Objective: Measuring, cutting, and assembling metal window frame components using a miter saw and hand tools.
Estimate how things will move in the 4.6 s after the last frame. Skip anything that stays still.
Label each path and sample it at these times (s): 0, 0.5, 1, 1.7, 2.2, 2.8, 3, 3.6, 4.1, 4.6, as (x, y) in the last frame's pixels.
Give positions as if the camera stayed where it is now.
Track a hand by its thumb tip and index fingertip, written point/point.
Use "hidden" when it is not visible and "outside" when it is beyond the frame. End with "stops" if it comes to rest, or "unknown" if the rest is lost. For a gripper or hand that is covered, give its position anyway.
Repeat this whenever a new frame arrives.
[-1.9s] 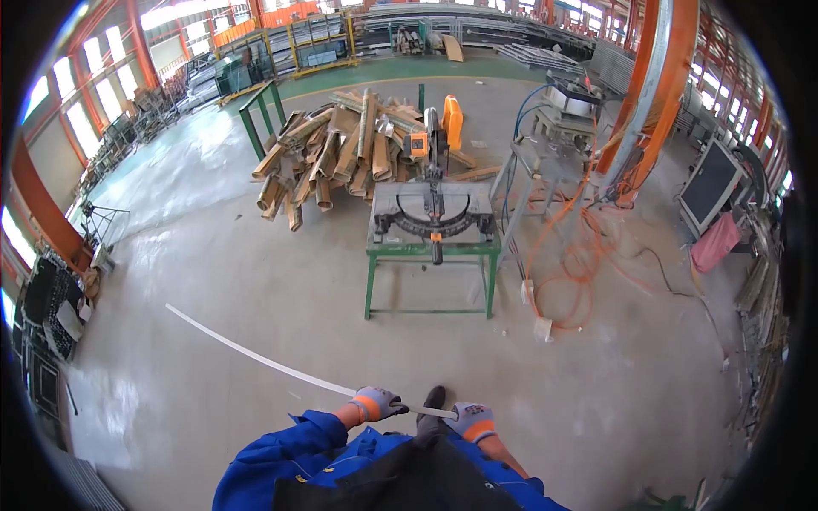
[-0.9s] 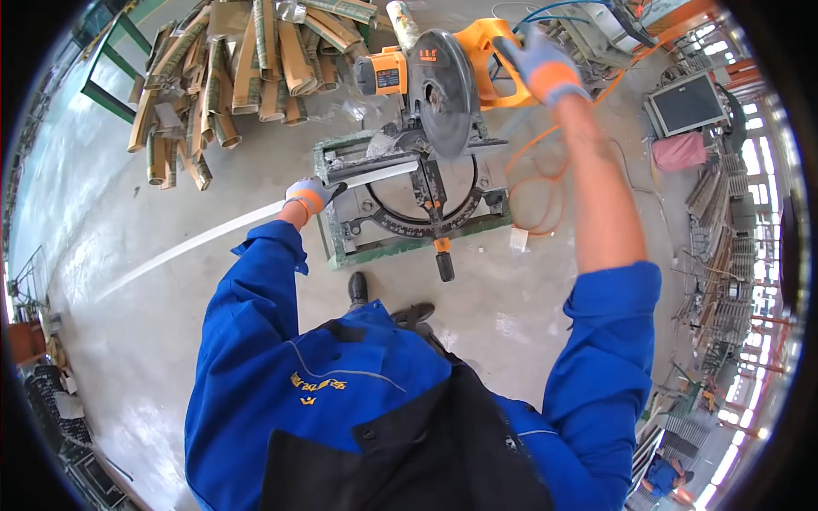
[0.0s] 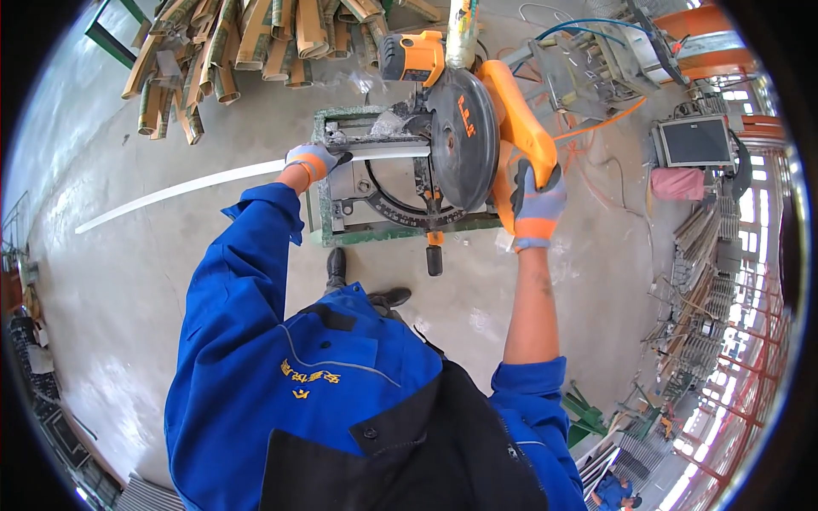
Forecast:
long white metal trim strip: (236, 174) (237, 174) (244, 158) (253, 137) (222, 142) (297, 164) (311, 209) (462, 295) (427, 454) (506, 475)
orange-handled miter saw head: (465, 125) (466, 131) (463, 127) (487, 123) (434, 78) (442, 29) (442, 29) hidden hidden hidden
right hand: (527, 165)/(535, 161) (519, 175)/(532, 166) (520, 162)/(530, 156) (509, 181)/(531, 181) (460, 100)/(484, 104) (526, 94)/(528, 94) (443, 303)/(443, 300) (398, 430)/(394, 424) (404, 492)/(400, 498) (407, 494)/(398, 492)

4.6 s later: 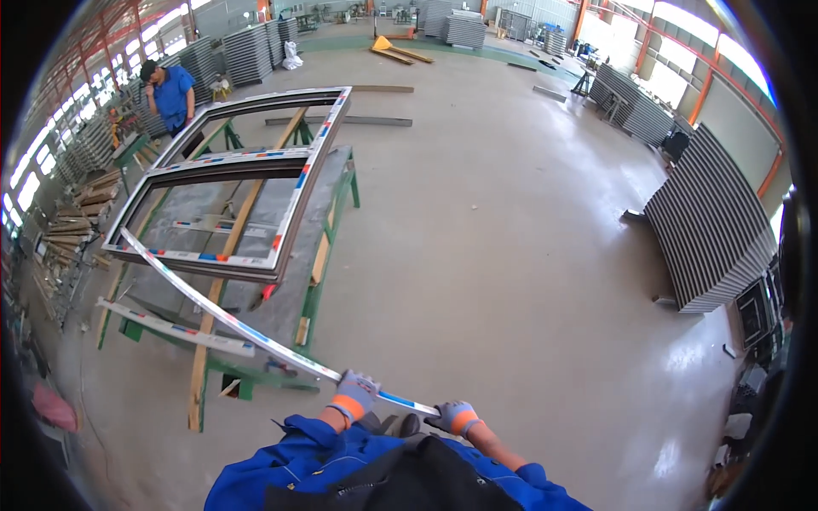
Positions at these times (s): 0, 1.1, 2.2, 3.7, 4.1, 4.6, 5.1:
long white metal trim strip: (256, 337) (286, 162) (291, 114) (277, 114) (278, 113) (278, 112) hidden
left hand: (373, 394)/(372, 390) (328, 190)/(319, 191) (321, 121)/(316, 129) (298, 117)/(290, 128) (302, 115)/(290, 124) (301, 136)/(291, 142) (296, 261)/(284, 270)
right hand: (426, 420)/(436, 414) (386, 191)/(385, 183) (363, 120)/(358, 114) (340, 120)/(336, 115) (340, 119)/(336, 116) (338, 122)/(333, 116) (345, 119)/(345, 112)

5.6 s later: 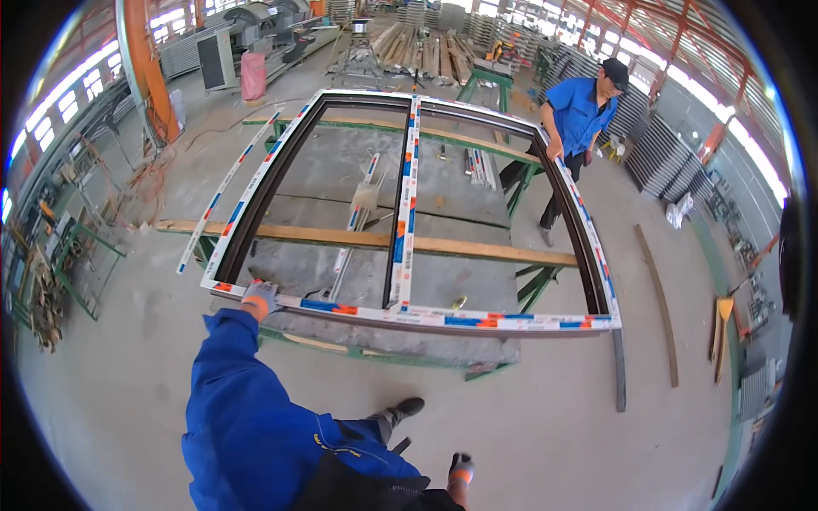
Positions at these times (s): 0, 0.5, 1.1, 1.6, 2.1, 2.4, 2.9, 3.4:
two-pane metal window frame: (415, 204) (426, 216) (465, 320) (494, 400) (504, 433) outside outside hidden
left hand: (281, 308)/(272, 292) (306, 312)/(301, 301) (311, 485)/(324, 468) (288, 325)/(307, 318) (304, 341)/(320, 336) (307, 453)/(317, 445) outside unknown
right hand: (455, 452)/(461, 453) outside (243, 447)/(255, 444) outside/(279, 510) outside outside outside unknown

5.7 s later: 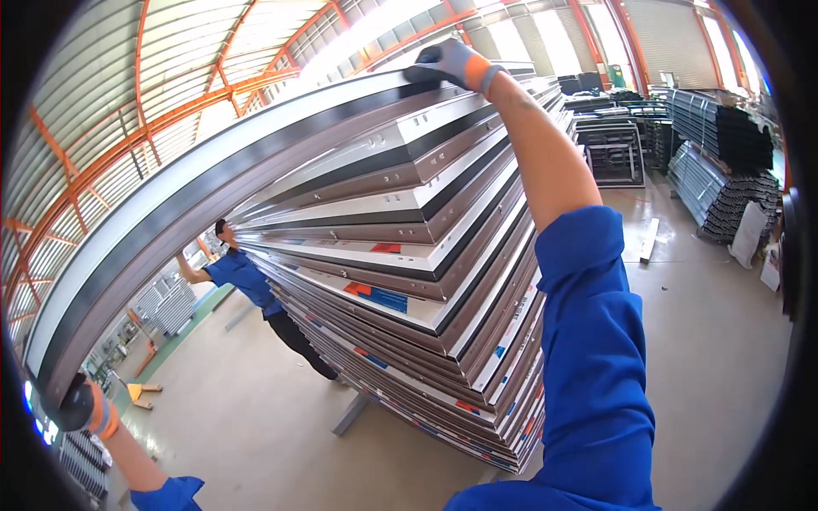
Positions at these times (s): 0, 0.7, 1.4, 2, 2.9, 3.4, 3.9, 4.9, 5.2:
two-pane metal window frame: (230, 160) (341, 110) (310, 121) hidden hidden hidden hidden hidden hidden
left hand: (52, 362)/(45, 366) (252, 169)/(216, 130) (333, 158)/(309, 129) outside outside outside unknown
right hand: (407, 76)/(419, 72) (383, 55)/(400, 62) (388, 111)/(376, 96) (364, 241)/(365, 242) outside outside outside (250, 505)/(257, 505) (221, 508)/(227, 506)

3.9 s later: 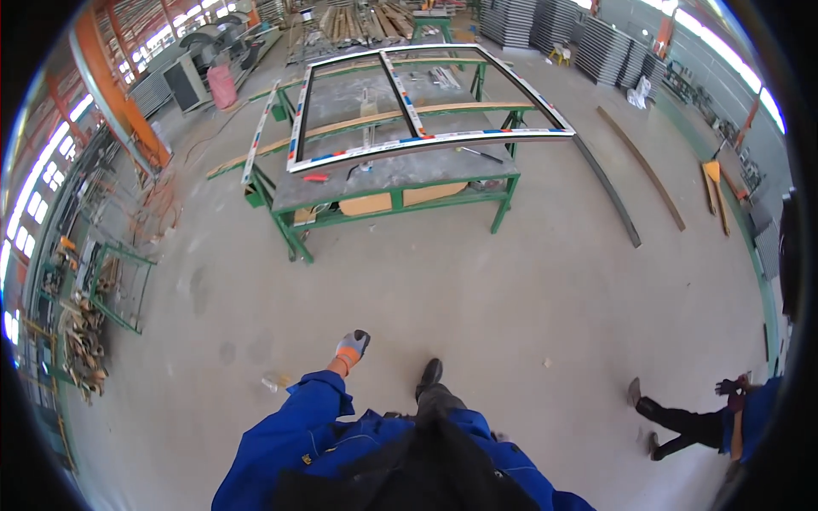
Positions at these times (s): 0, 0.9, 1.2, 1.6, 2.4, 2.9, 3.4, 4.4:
shorter white metal trim strip: hidden (379, 194) (372, 196) (406, 212) (467, 244) (490, 209) (460, 224) (392, 280)
left hand: (369, 336)/(369, 337) (403, 252)/(394, 234) (389, 268)/(378, 255) (442, 288)/(437, 276) (406, 266)/(399, 245) (391, 246)/(389, 230) (345, 256)/(344, 247) (359, 302)/(334, 305)
right hand: (492, 428)/(491, 428) (564, 459)/(560, 463) (580, 430)/(579, 431) (538, 337)/(533, 342) (546, 272)/(561, 271) (548, 207)/(557, 198) (499, 211)/(507, 205) (488, 227)/(491, 212)

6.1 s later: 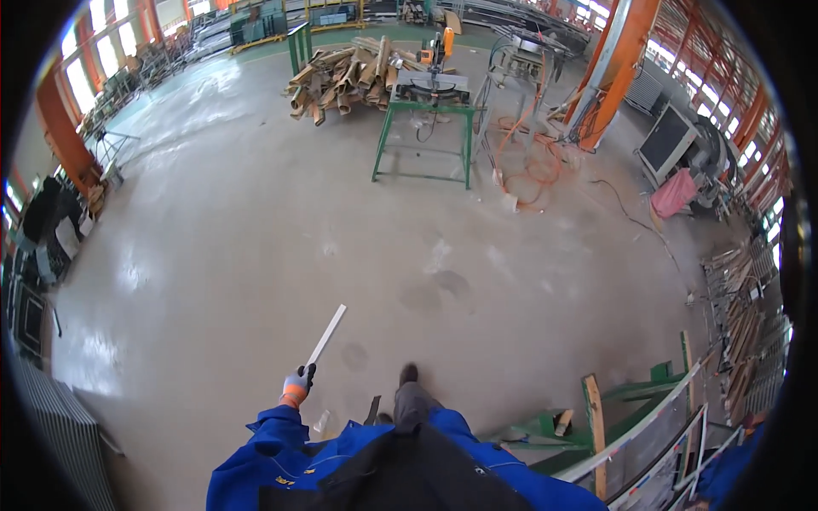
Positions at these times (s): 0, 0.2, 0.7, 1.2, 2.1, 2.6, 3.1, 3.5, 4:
orange-handled miter saw head: (438, 49) (438, 49) (438, 49) (438, 49) (397, 37) (399, 42) (410, 66) stops
shorter white metal trim strip: (320, 347) (321, 354) (288, 330) (340, 180) (338, 138) (341, 131) (344, 127) (343, 126) hidden
left hand: (312, 370)/(312, 379) (317, 369)/(315, 379) (287, 337)/(298, 356) (332, 184)/(330, 196) (372, 133)/(361, 140) (377, 127)/(365, 133) stops
right hand: (467, 427)/(468, 432) (479, 428)/(480, 428) (470, 269)/(472, 274) (483, 234)/(483, 240) (431, 53)/(443, 53) (436, 55)/(443, 62) (445, 81)/(453, 82) stops

